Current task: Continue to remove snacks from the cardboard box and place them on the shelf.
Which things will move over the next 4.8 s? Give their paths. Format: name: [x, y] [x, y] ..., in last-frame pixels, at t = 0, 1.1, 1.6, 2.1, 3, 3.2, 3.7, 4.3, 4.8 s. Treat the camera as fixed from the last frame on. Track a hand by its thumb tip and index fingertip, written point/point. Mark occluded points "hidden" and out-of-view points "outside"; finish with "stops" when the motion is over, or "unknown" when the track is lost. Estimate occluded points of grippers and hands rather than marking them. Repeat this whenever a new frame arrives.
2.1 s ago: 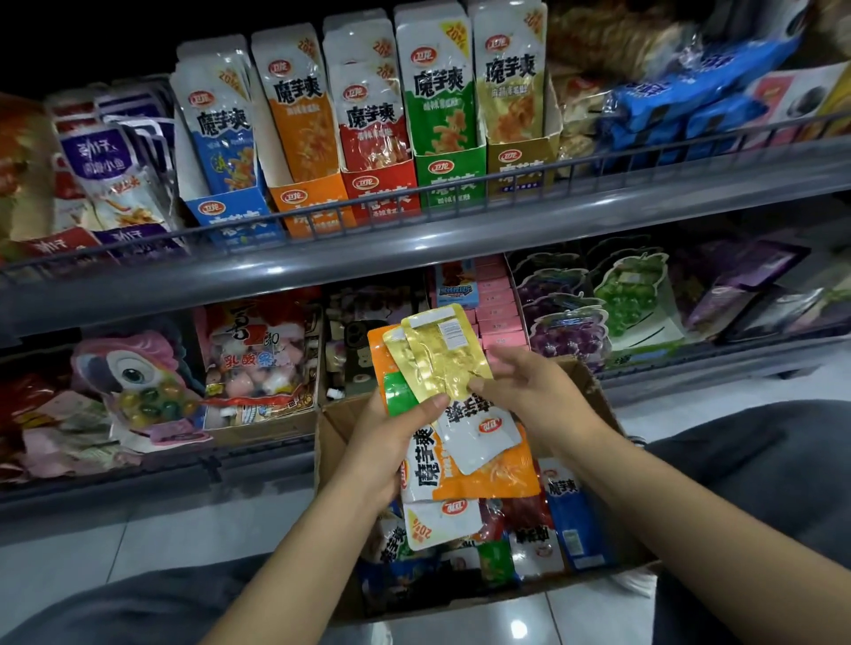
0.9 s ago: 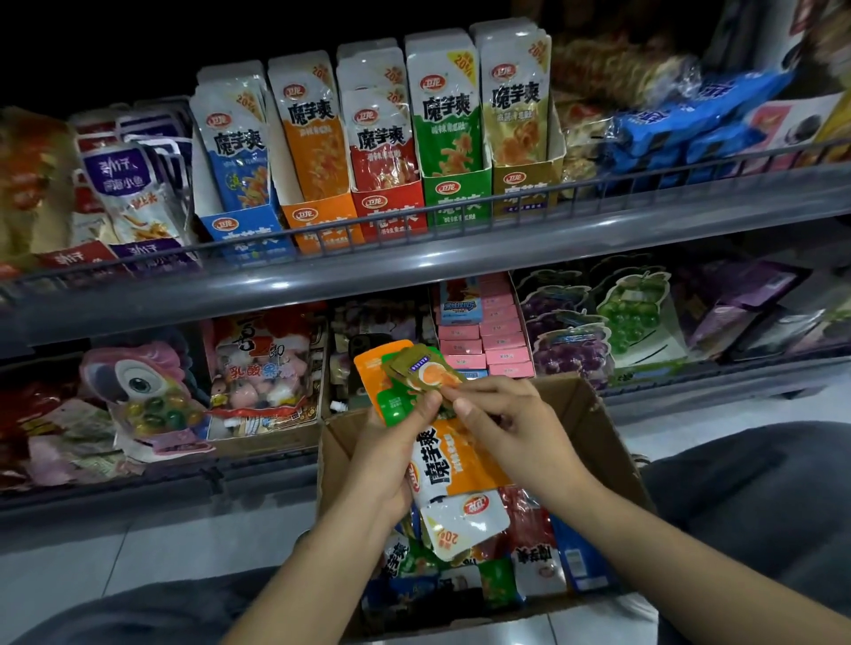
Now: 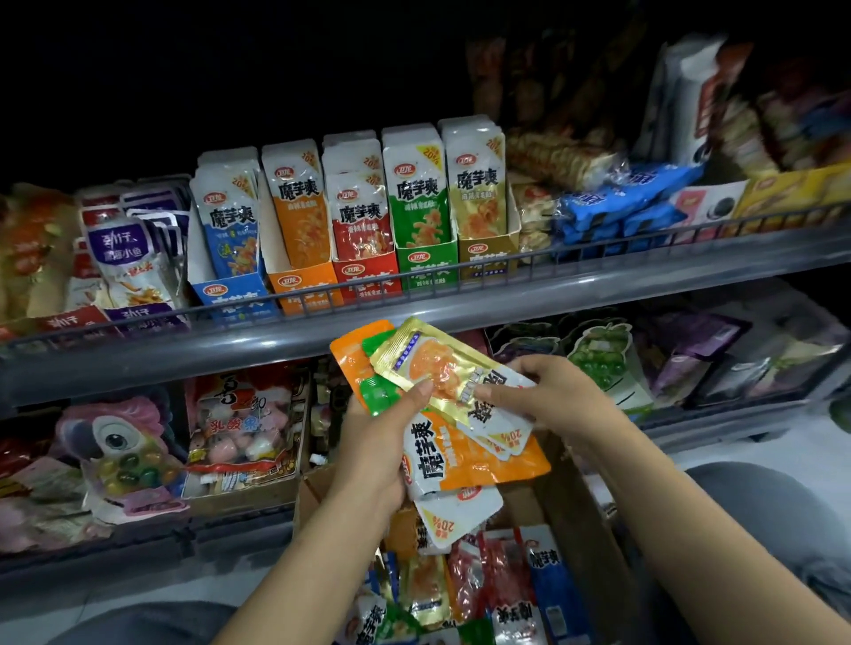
gold snack packet: [452, 386] [508, 190] [491, 202] [480, 201] [478, 187] stops
pair of orange snack packets: [476, 456] [453, 324] [450, 322] [441, 312] [444, 283] [458, 249] [520, 241] [459, 356] [456, 338]
pair of green snack packets: [387, 396] [397, 276] [390, 270] [376, 269] [424, 397] [429, 414] [388, 378] [388, 367] [400, 375]
left hand: [435, 390]/[418, 371] [408, 265]/[381, 266] [403, 264]/[377, 257] [389, 264]/[369, 259] [443, 384]/[447, 344] [443, 400]/[453, 366] [398, 352]/[397, 334] [395, 326]/[392, 308] [422, 346]/[401, 317]
right hand: [470, 394]/[492, 391] [542, 156]/[504, 147] [488, 184]/[471, 131] [453, 169]/[452, 149] [438, 285]/[437, 269] [455, 248]/[442, 228] [541, 217]/[532, 211] [460, 354]/[454, 349] [448, 310]/[467, 298]

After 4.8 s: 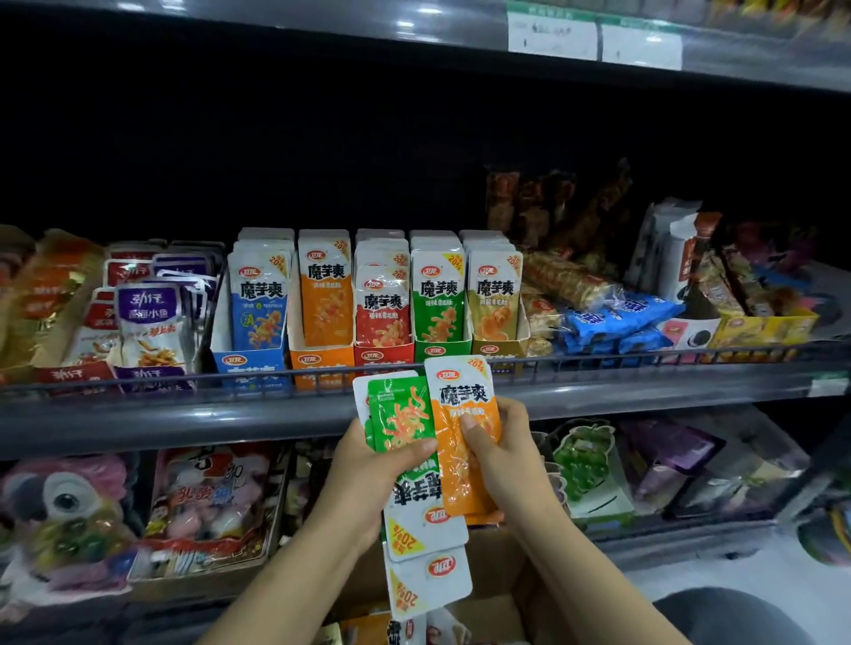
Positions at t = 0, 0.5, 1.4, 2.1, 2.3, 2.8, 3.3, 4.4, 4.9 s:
pair of orange snack packets: [465, 436] [393, 382] [323, 299] [323, 286] stops
pair of green snack packets: [412, 472] [333, 425] [273, 387] [290, 391] [343, 376] [399, 405] [402, 387] [475, 287] [441, 274]
single orange snack packet: hidden hidden [192, 329] [207, 340] [262, 344] [313, 373] [303, 376] [372, 379] [370, 375]
left hand: [438, 445]/[418, 412] [360, 396]/[341, 370] [284, 360]/[264, 346] [299, 356]/[293, 346] [314, 358]/[325, 334] [367, 380]/[377, 358] [362, 378]/[359, 358] [395, 361]/[398, 355] [391, 358]/[395, 348]
right hand: [464, 411]/[481, 400] [386, 349]/[386, 338] [328, 262]/[313, 228] [287, 401]/[312, 395] [348, 398]/[351, 395] [414, 437]/[405, 417] [436, 385]/[442, 360] [475, 271]/[481, 268] [431, 263]/[444, 250]

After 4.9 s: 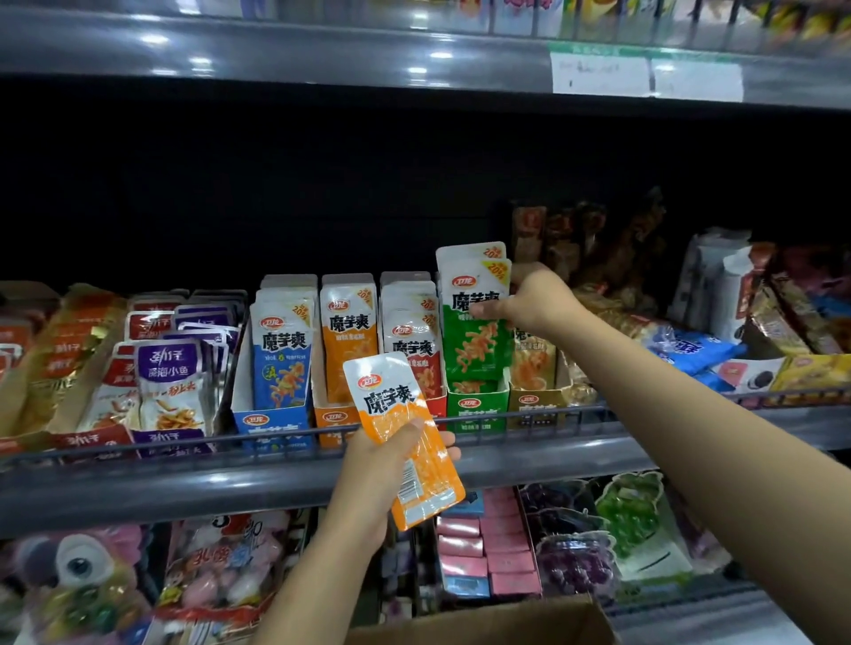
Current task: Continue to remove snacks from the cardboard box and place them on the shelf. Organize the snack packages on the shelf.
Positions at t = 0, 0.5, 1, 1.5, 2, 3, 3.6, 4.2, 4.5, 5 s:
pair of green snack packets: [475, 321] [478, 338] stops
single orange snack packet: [404, 440] [406, 441] [406, 441] [397, 424] [368, 431] [353, 342] stops
left hand: [426, 417]/[430, 405] [429, 419]/[434, 408] [426, 421]/[432, 410] [405, 398]/[380, 382] [377, 398]/[393, 378] [351, 441]/[349, 390] [402, 517]/[395, 453] outside outside outside
right hand: [464, 310]/[476, 294] [480, 333]/[482, 323] [478, 328]/[478, 293] [409, 359]/[428, 376] [381, 339]/[389, 309] [352, 307]/[355, 268] [427, 458]/[424, 419] outside outside outside

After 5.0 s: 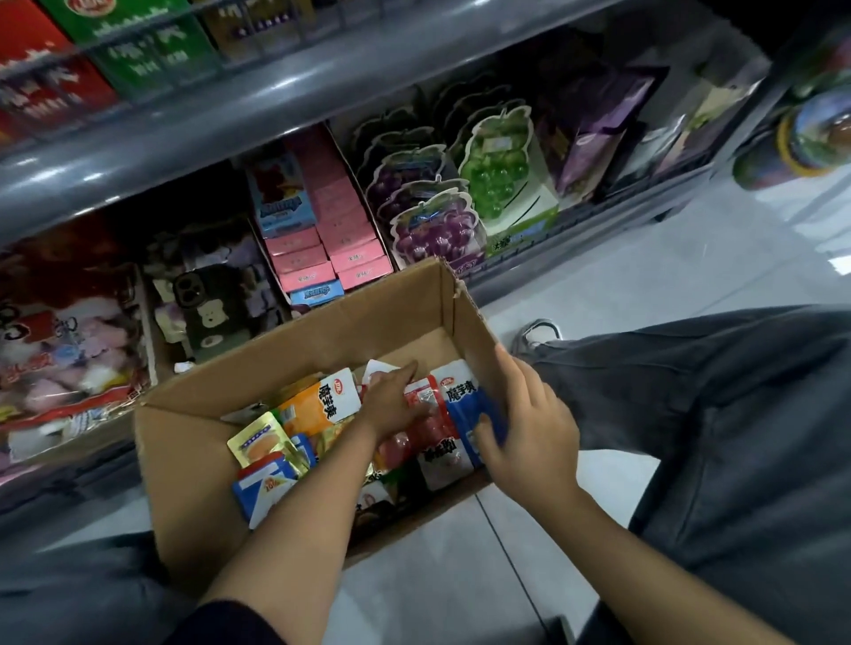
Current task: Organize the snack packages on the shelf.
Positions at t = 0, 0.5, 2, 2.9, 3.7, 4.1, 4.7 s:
blue snack packet: [467, 406] [467, 406] [346, 357] [338, 279] [342, 281] [343, 282] [353, 283]
pair of orange snack packets: hidden hidden [414, 431] [389, 357] [346, 380] [336, 382] [365, 386]
pair of red snack packets: [432, 434] [432, 437] [293, 475] [184, 293] [173, 317] [140, 350] [89, 374]
left hand: [432, 406]/[414, 363] [440, 403]/[434, 382] [316, 365]/[291, 359] [198, 305]/[209, 306] [150, 296]/[121, 253] [156, 314]/[151, 290] [121, 287]/[187, 295]
right hand: [477, 416]/[496, 348] [477, 415]/[497, 348] [323, 389]/[347, 337] [296, 299]/[292, 284] [294, 285]/[290, 266] [296, 282]/[290, 270] [300, 292]/[298, 280]

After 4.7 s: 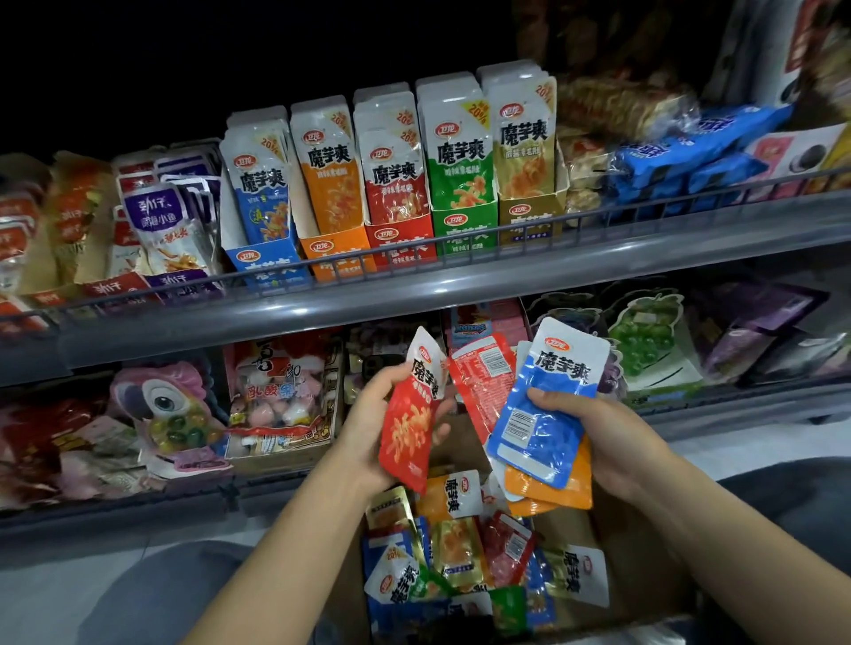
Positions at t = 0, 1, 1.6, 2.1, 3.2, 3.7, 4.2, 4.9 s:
blue snack packet: [548, 402] [553, 396] [516, 399] [512, 332] [280, 158] [263, 186] stops
pair of orange snack packets: [553, 481] [518, 418] [470, 427] [426, 378] [271, 298] [265, 304] [288, 304] [344, 288]
pair of red snack packets: [412, 412] [426, 422] [446, 484] [404, 450] [264, 359] [255, 362] [254, 372] [271, 328]
left hand: [417, 365]/[445, 379] [413, 384]/[422, 376] [481, 412]/[471, 383] [425, 365]/[421, 346] [245, 275]/[237, 263] [238, 278]/[223, 269] [264, 285]/[261, 267] [293, 275]/[289, 261]
right hand: [523, 398]/[517, 389] [530, 390]/[521, 376] [501, 390]/[483, 377] [512, 300]/[492, 294] [263, 121]/[275, 105] [245, 164]/[264, 125] [238, 179]/[258, 178] [325, 265]/[318, 241]

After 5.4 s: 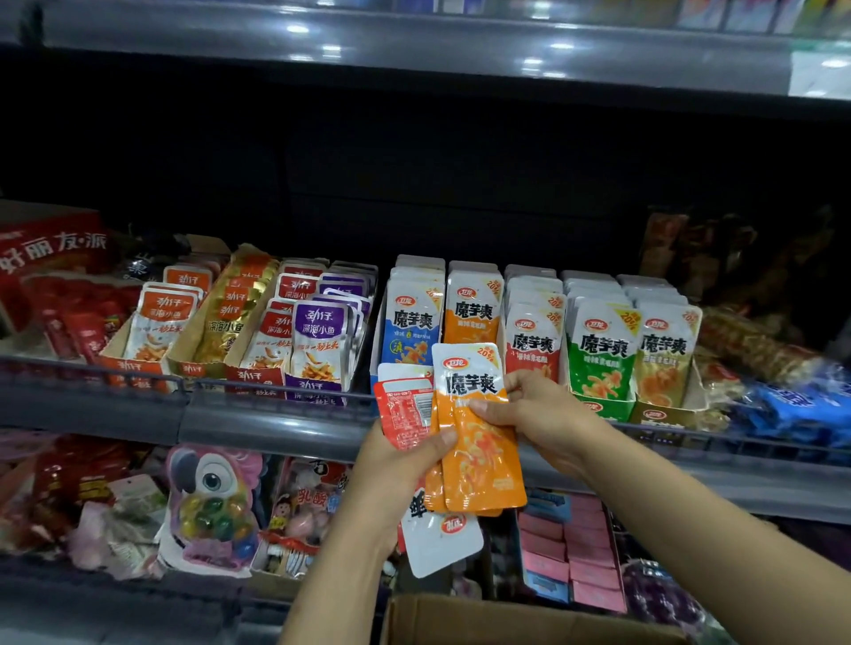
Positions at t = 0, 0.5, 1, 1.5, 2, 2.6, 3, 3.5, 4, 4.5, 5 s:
pair of orange snack packets: [476, 428] [490, 326] [469, 333] [472, 333] [489, 321] stops
pair of red snack packets: [419, 465] [425, 458] [427, 459] [447, 462] [549, 521] [576, 554] [581, 571] [539, 438] [535, 329] [541, 332] [534, 353]
left hand: [456, 431]/[444, 406] [437, 396]/[437, 392] [427, 395]/[431, 388] [450, 410]/[455, 402] [552, 469]/[549, 464] [603, 528]/[574, 529] [586, 590]/[587, 546] [543, 418]/[542, 410] [542, 304]/[517, 289] [543, 341]/[527, 317] [538, 353]/[514, 323]
right hand: [463, 408]/[479, 395] [500, 298]/[516, 254] [476, 310]/[472, 266] [486, 306]/[492, 278] [587, 478]/[594, 501] [626, 631]/[603, 573] [608, 536]/[634, 455] [588, 473]/[605, 401] [560, 455]/[567, 393] [558, 471]/[567, 394] [559, 471]/[569, 397]

